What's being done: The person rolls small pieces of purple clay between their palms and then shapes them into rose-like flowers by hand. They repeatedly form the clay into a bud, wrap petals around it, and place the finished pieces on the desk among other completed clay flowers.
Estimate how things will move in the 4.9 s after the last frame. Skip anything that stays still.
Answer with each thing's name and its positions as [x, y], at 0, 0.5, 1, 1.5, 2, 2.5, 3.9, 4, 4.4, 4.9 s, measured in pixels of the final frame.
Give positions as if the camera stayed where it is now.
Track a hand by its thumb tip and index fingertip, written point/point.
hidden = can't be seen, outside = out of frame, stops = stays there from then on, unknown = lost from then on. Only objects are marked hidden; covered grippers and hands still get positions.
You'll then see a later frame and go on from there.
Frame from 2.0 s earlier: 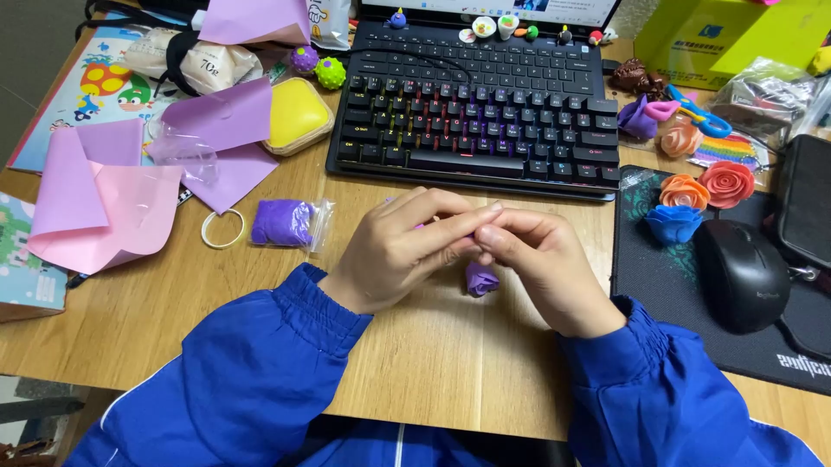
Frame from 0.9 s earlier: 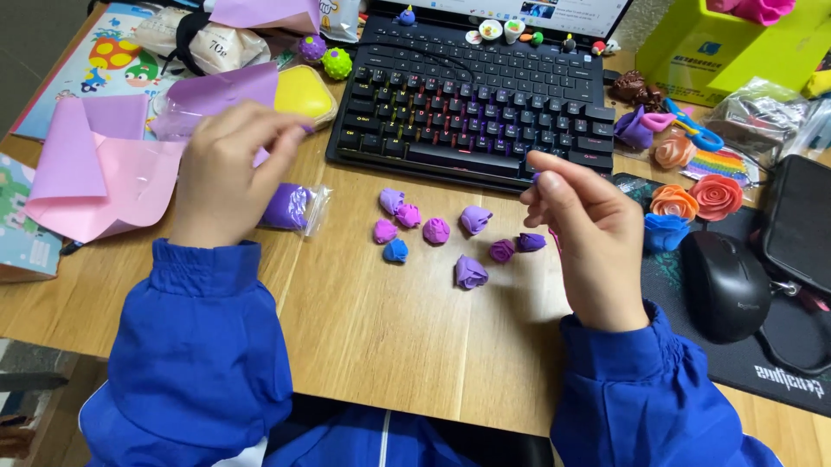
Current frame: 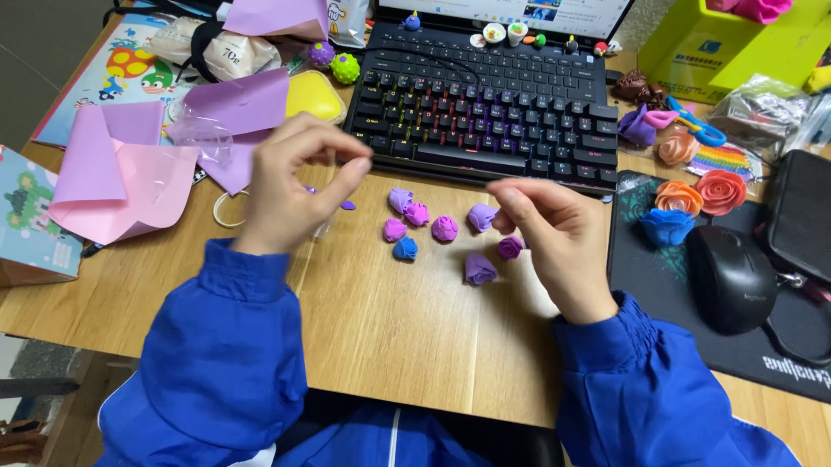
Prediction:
left hand: [370, 163]/[368, 152] [436, 124]/[477, 109] [409, 158]/[441, 123] [383, 138]/[433, 109] [375, 156]/[445, 123] [333, 124]/[428, 93] [311, 139]/[380, 93] [312, 148]/[377, 93] [319, 95]/[427, 91] [371, 116]/[459, 112]
right hand: [501, 190]/[493, 185] [425, 225]/[428, 207] [385, 185]/[443, 82] [404, 182]/[440, 88] [415, 181]/[459, 43] [394, 210]/[474, 60] [339, 191]/[403, 44] [341, 205]/[399, 77] [323, 234]/[377, 95] [341, 245]/[394, 91]

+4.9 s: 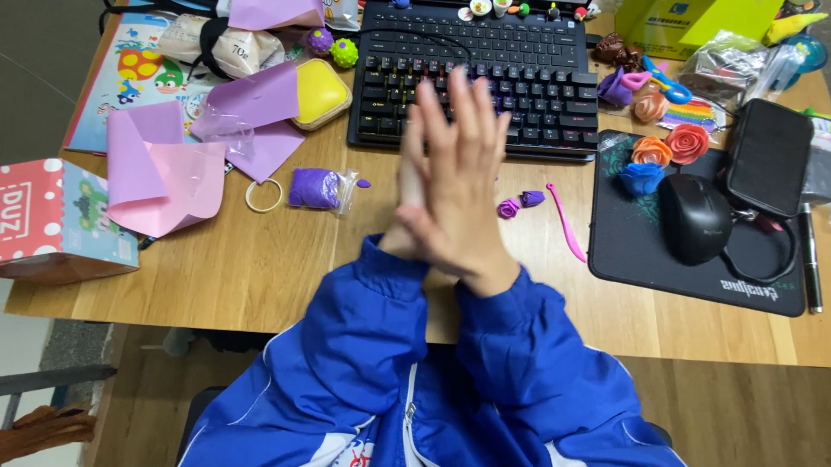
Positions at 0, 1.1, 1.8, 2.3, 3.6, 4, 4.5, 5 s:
left hand: [403, 108]/[467, 94] [388, 104]/[465, 92] [371, 100]/[444, 77] [366, 102]/[445, 89] [359, 107]/[458, 98] [358, 110]/[452, 93] [398, 127]/[433, 88] [395, 129]/[472, 116]
right hand: [403, 212]/[428, 92] [398, 209]/[404, 109] [399, 196]/[418, 107] [376, 209]/[401, 110] [373, 222]/[393, 98] [358, 223]/[376, 106] [370, 189]/[398, 78] [385, 171]/[411, 76]

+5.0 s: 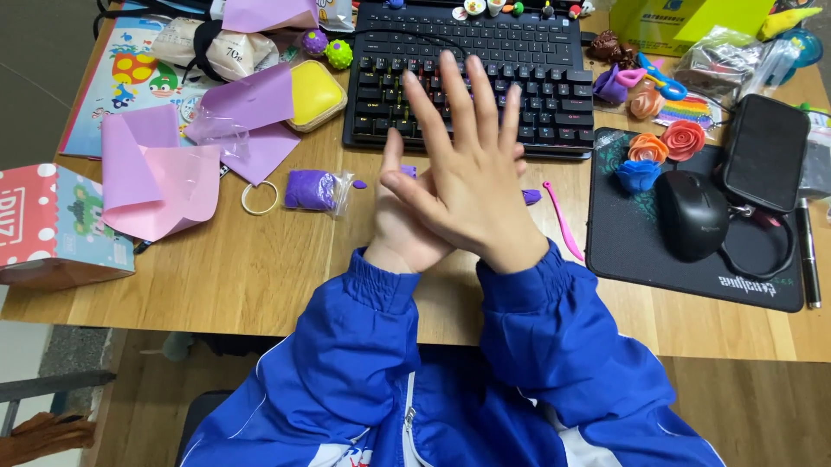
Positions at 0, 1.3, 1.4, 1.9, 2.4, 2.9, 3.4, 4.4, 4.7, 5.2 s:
purple clay piece: hidden [415, 203] [424, 196] [475, 157] [489, 156] [500, 155] [499, 146] stops
left hand: [392, 131]/[469, 116] [377, 124]/[450, 101] [396, 120]/[478, 104] [431, 83]/[506, 79] [473, 144]/[483, 109] [501, 164]/[504, 134] [492, 148]/[503, 126] [488, 154]/[499, 121] [496, 159]/[502, 121] [488, 154]/[497, 119]
right hand: [382, 173]/[406, 76] [439, 232]/[422, 202] [437, 217]/[429, 184] [473, 160]/[473, 144] [507, 147]/[501, 146] [502, 156]/[496, 156] [505, 155]/[498, 145] [499, 155]/[493, 146] [504, 155]/[499, 149] [498, 154]/[497, 141]

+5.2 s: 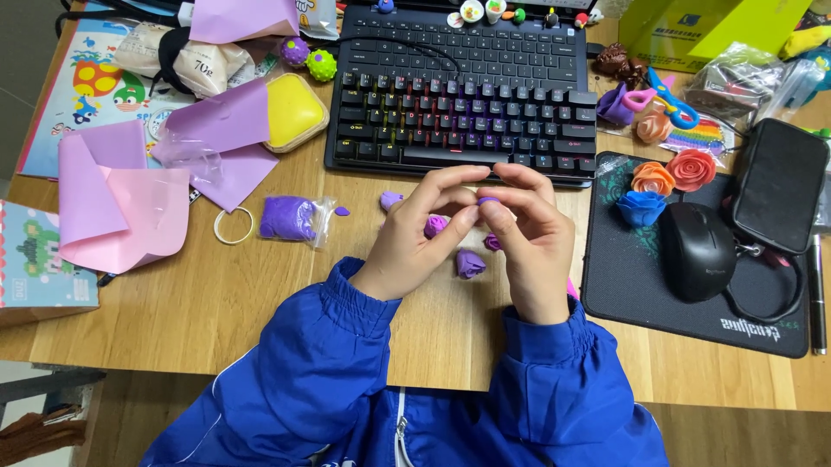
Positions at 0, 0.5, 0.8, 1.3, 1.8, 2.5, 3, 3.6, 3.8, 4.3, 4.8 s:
left hand: [473, 208]/[484, 171] [480, 214]/[486, 171] [478, 214]/[489, 173] [478, 215]/[488, 171] [476, 218]/[484, 169] [470, 215]/[481, 170] [473, 213]/[486, 169] [484, 212]/[497, 204] [483, 214]/[492, 213] [486, 212]/[492, 219] [481, 216]/[486, 214]

